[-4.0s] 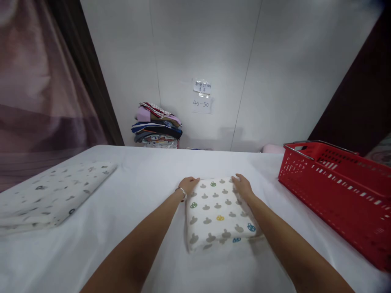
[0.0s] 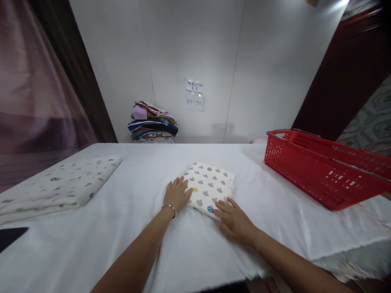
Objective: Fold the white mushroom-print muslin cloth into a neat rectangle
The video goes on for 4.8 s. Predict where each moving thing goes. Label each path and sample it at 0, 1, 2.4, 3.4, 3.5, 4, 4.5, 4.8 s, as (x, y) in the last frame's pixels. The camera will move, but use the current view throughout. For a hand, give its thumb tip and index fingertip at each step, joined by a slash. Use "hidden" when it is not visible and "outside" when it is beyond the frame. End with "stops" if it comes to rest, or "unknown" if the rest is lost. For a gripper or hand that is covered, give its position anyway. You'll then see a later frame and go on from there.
white mushroom-print muslin cloth: (208, 185) (208, 190) (201, 187) (187, 182) stops
left hand: (191, 189)/(189, 181) (190, 190)/(187, 182) (174, 173)/(169, 170) (209, 200)/(212, 187) (207, 196)/(209, 185) (210, 195)/(211, 188) (211, 196)/(214, 188) (212, 199)/(214, 188)
right hand: (220, 221)/(212, 210) (186, 173)/(189, 166) unknown

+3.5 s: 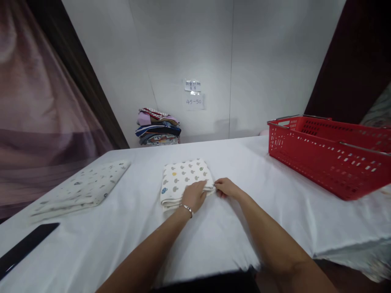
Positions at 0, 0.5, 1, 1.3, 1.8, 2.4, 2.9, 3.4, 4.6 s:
left hand: (205, 191)/(207, 181) (208, 190)/(209, 184) (209, 191)/(212, 183) (210, 194)/(212, 184) (174, 199)/(174, 194) (167, 206)/(167, 198) (166, 205)/(166, 199) (165, 209)/(167, 204) (163, 203)/(167, 208)
right hand: (214, 186)/(213, 188) (216, 188)/(213, 186) (217, 188)/(213, 186) (216, 186)/(213, 185) (211, 187)/(208, 180) (190, 198)/(186, 195) (182, 200)/(180, 200) (185, 199)/(183, 201) (163, 194)/(164, 187)

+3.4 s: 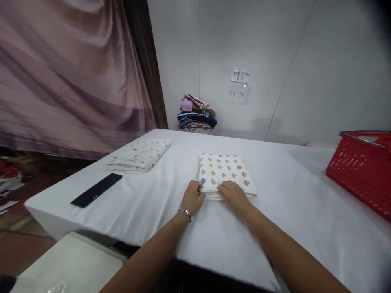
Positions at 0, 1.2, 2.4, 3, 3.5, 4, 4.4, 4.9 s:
left hand: (200, 193)/(203, 190) (199, 187)/(202, 193) (205, 182)/(202, 179) (196, 163)/(198, 163) (201, 158)/(202, 158) (200, 157)/(202, 156) (217, 167)/(216, 160) (229, 172)/(226, 162)
right hand: (221, 191)/(217, 192) (198, 179)/(199, 172) (214, 177)/(212, 171) (206, 192)/(207, 173) (204, 200)/(200, 182) (205, 201)/(199, 184) (201, 200)/(199, 182) (249, 157)/(247, 157)

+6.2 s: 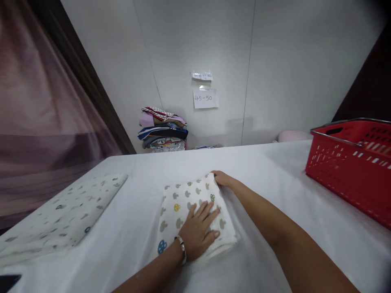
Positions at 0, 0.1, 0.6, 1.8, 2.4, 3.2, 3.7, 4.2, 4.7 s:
white mushroom-print muslin cloth: (194, 213) (194, 213) (195, 213) (197, 218) (195, 216) (196, 214) (196, 218) (174, 218) (174, 216)
left hand: (217, 233)/(220, 212) (218, 234)/(219, 211) (219, 233)/(220, 212) (203, 216)/(200, 200) (197, 214)/(192, 200) (186, 200)/(181, 189) (176, 220)/(169, 210) (171, 240)/(170, 218) (171, 244)/(177, 241)
right hand: (212, 181)/(207, 179) (211, 184)/(207, 182) (213, 178)/(212, 176) (228, 230)/(227, 215) (199, 206)/(205, 190) (203, 193)/(208, 179) (219, 227)/(228, 205) (205, 251)/(207, 227) (219, 209)/(213, 195)

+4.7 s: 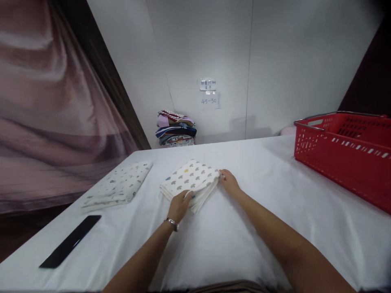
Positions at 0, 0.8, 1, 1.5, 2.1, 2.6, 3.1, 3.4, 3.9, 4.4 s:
left hand: (192, 192)/(194, 194) (185, 181)/(186, 187) (189, 185)/(189, 190) (214, 175)/(213, 173) (212, 170)/(210, 174) (211, 170)/(210, 174) (212, 170)/(209, 175) (198, 162)/(197, 163) (198, 163)/(199, 161) (201, 161)/(201, 162)
right hand: (223, 179)/(218, 171) (222, 174)/(219, 172) (221, 174)/(218, 174) (221, 174)/(218, 172) (219, 173)/(218, 171) (219, 171)/(217, 170) (217, 172)/(217, 171) (216, 172)/(216, 172) (220, 172)/(219, 172) (222, 173)/(220, 173)

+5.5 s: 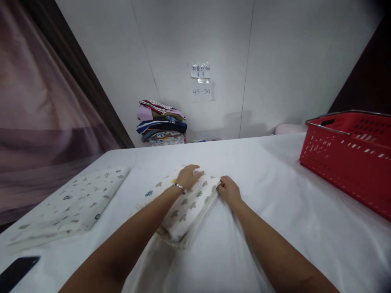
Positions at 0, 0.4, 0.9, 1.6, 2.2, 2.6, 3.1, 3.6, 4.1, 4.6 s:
left hand: (203, 174)/(200, 170) (204, 197)/(204, 195) (205, 195)/(203, 197) (202, 189)/(201, 180) unknown
right hand: (220, 185)/(217, 185) (220, 185)/(218, 186) (218, 186)/(218, 184) (220, 184)/(221, 184) (217, 196)/(211, 193) (215, 196)/(213, 195) (212, 195)/(208, 193) (210, 196)/(208, 196) (213, 202)/(212, 200) (211, 202)/(209, 202)

